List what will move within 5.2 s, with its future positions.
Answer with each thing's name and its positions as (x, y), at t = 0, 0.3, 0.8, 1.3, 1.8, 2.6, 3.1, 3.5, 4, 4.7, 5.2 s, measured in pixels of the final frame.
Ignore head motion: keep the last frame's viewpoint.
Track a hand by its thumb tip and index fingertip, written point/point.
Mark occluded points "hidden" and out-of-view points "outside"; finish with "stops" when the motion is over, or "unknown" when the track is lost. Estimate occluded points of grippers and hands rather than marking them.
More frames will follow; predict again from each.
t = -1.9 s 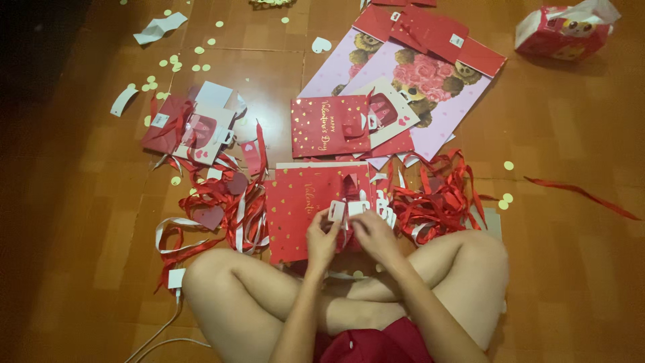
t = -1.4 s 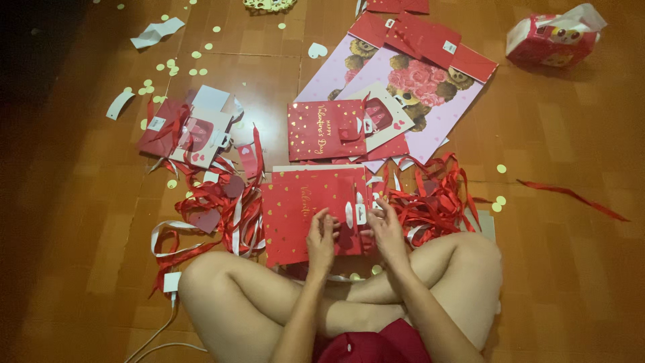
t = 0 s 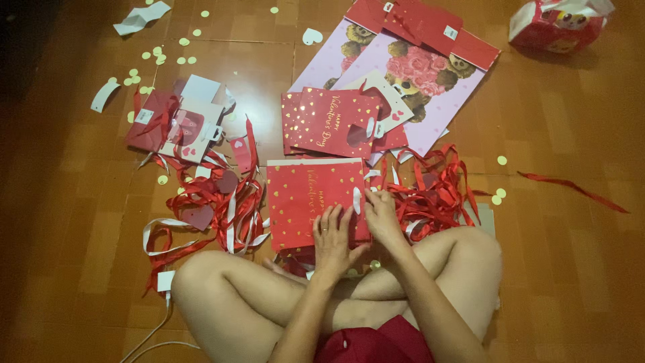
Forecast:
red Valentine's gift bag with gold hearts: (315, 205) (312, 205) (310, 203) (311, 203) (335, 109) (337, 113) (337, 113) (337, 113) hidden hidden hidden
white "Packed with Love" gift bag: hidden hidden hidden hidden (320, 196) (317, 198) (317, 198) (314, 203) (338, 134) (338, 117) (338, 117)
left hand: (365, 244)/(347, 207) (356, 231)/(331, 199) (327, 223)/(318, 198) (315, 222)/(301, 202) (350, 233)/(355, 219) (334, 213)/(330, 204) (335, 215)/(331, 208) (336, 215)/(333, 206) (347, 228)/(348, 215) (373, 225)/(354, 198) (367, 222)/(348, 197)
right hand: (366, 200)/(364, 185) (360, 210)/(345, 196) (349, 216)/(352, 202) (328, 226)/(356, 198) (380, 142)/(394, 115) (340, 231)/(341, 213) (350, 217)/(351, 190) (343, 240)/(343, 221) (383, 162)/(380, 165) (397, 179)/(396, 174) (392, 184)/(390, 177)

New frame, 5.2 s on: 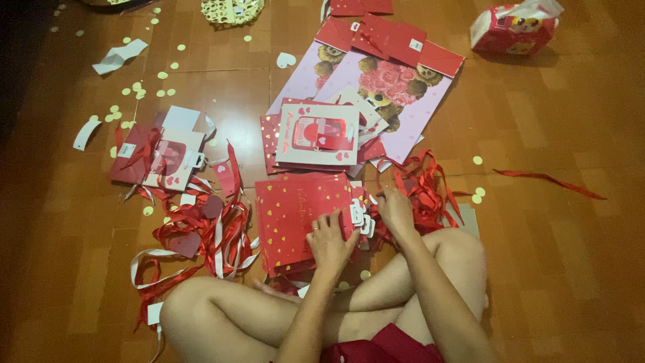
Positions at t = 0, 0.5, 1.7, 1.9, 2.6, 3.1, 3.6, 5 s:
red satin ribbon: hidden (377, 193) (343, 220) (349, 227) (352, 224) (361, 219) (361, 195) (347, 238)
left hand: (357, 233)/(336, 210) (353, 233)/(333, 213) (351, 236)/(327, 206) (351, 240)/(339, 207) (356, 239)/(345, 214) (355, 240)/(347, 213) (344, 235)/(335, 218) (342, 231)/(341, 230)
right hand: (377, 193)/(375, 186) (379, 194)/(377, 191) (351, 233)/(349, 218) (348, 233)/(348, 221) (354, 223)/(354, 210) (352, 214)/(351, 206) (378, 209)/(378, 196) (353, 223)/(356, 230)

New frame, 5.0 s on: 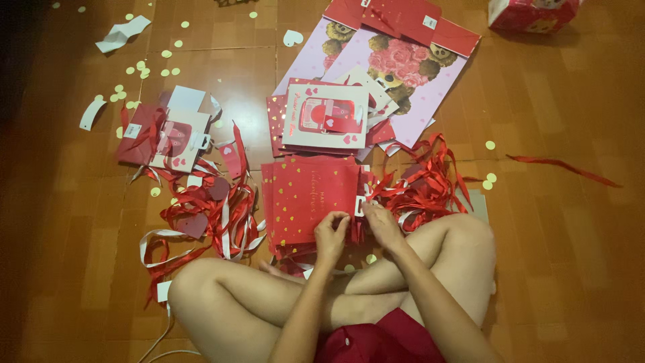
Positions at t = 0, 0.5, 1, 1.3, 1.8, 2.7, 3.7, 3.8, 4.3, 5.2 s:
red satin ribbon: (353, 222) (338, 205) (337, 207) (339, 203) (341, 200) (335, 206) (350, 209) (349, 209) (345, 215) (343, 226)
left hand: (347, 216)/(347, 215) (305, 193)/(308, 191) (319, 173)/(319, 166) (330, 174)/(332, 167) (321, 175)/(330, 176) (310, 177)/(314, 172) (341, 196)/(343, 192) (339, 192)/(342, 189) (338, 199)/(336, 196) (348, 208)/(348, 208)
right hand: (360, 207)/(362, 215) (358, 208)/(362, 208) (359, 209)/(362, 190) (356, 221)/(346, 211) (351, 213)/(349, 204) (354, 210)/(352, 206) (358, 208)/(364, 197) (358, 209)/(364, 198) (358, 209)/(358, 196) (352, 211)/(351, 213)

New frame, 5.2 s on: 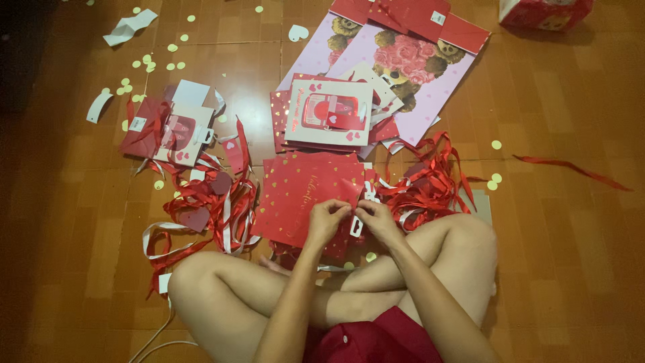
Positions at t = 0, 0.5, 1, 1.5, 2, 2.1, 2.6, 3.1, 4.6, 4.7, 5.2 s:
red Valentine's gift bag with gold hearts: (308, 205) (309, 206) (311, 207) (312, 206) (314, 203) (311, 207) (309, 206) (304, 212) (331, 126) (331, 126) (321, 183)
red satin ribbon: (345, 223) (344, 224) (365, 202) (377, 191) (372, 197) (360, 198) hidden hidden hidden hidden hidden
left hand: (350, 206)/(350, 205) (348, 206)/(350, 206) (328, 193)/(339, 194) (354, 224)/(344, 209) (343, 237)/(341, 211) (341, 228)/(339, 208) (344, 220)/(343, 202) (340, 214)/(336, 190) (370, 221)/(350, 195) (367, 217)/(347, 190) (340, 203)/(338, 192)
right hand: (353, 208)/(353, 210) (354, 215)/(350, 206) (393, 186)/(388, 185) (411, 181)/(407, 180) (400, 183)/(396, 184) (390, 189)/(385, 190) (357, 229)/(355, 198) (346, 238)/(340, 220) (370, 142)/(383, 133) (360, 140)/(364, 133) (379, 189)/(365, 181)

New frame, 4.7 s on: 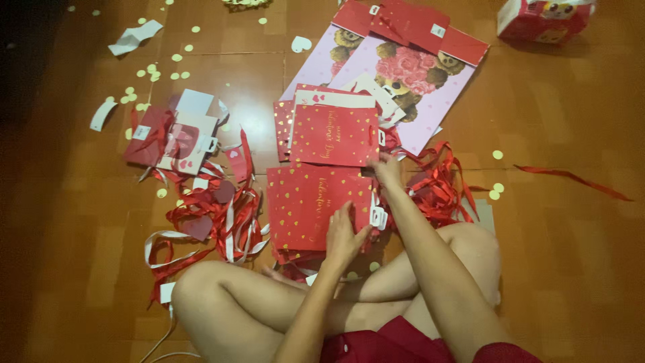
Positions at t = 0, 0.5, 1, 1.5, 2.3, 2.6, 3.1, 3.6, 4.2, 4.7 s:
red Valentine's gift bag with gold hearts: (334, 135) (323, 192) stops
dark red heart-shaped tag: hidden hidden hidden (414, 182) (354, 216) (351, 218) (341, 216) (343, 215) (350, 213) (342, 216)
red satin ribbon: hidden hidden hidden hidden hidden hidden (391, 194) (388, 206) (366, 230) (352, 261)
left hand: (369, 225)/(349, 199) (343, 212)/(341, 201) (359, 227)/(352, 213) (346, 224)/(345, 218) (350, 224)/(342, 199) (347, 218)/(342, 201) (347, 222)/(344, 208) (356, 223)/(353, 215) (360, 208)/(368, 209) (351, 211)/(355, 210)
right hand: (362, 149)/(366, 142) (380, 198)/(366, 189) (409, 174)/(402, 162) (405, 185)/(424, 168) (366, 207)/(368, 206) (400, 192)/(396, 183) (398, 203)/(395, 193) (388, 211)/(388, 197) (369, 238)/(374, 224) (367, 250)/(361, 247)

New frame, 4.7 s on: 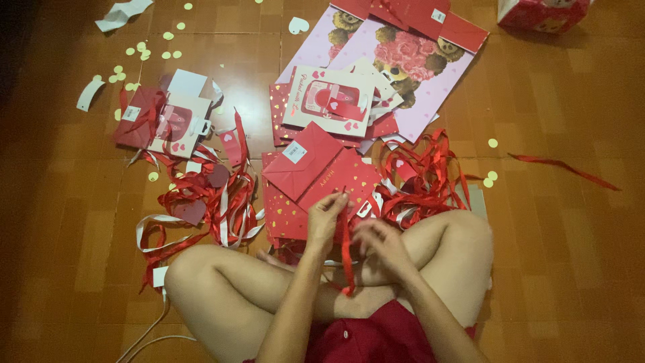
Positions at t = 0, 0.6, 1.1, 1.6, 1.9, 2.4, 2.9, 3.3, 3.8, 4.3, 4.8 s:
dark red heart-shaped tag: (338, 203) (339, 201) (339, 204) (343, 202) (345, 202) (343, 197) (345, 195) (349, 192) (348, 207) stops
red satin ribbon: (347, 247) (364, 225) (359, 228) (348, 220) (349, 222) (354, 229) (356, 229) (355, 232) (356, 232) (359, 231) (357, 226)
left hand: (346, 198)/(351, 197) (351, 221)/(345, 210) (343, 219)/(339, 206) (339, 209)/(339, 204) (341, 212)/(342, 206) (343, 213)/(339, 193) (342, 214)/(348, 188) (340, 206)/(346, 184) (343, 221)/(349, 207) (356, 211)/(351, 199) (354, 206)/(351, 204)
right hand: (361, 236)/(356, 234) (385, 208)/(383, 206) (365, 212)/(363, 210) (353, 209)/(355, 205) (355, 213)/(358, 210) (361, 213)/(363, 209) (362, 210)/(362, 208) (363, 208)/(361, 204) (363, 208)/(361, 205) (362, 211)/(361, 208) (366, 206)/(371, 193)

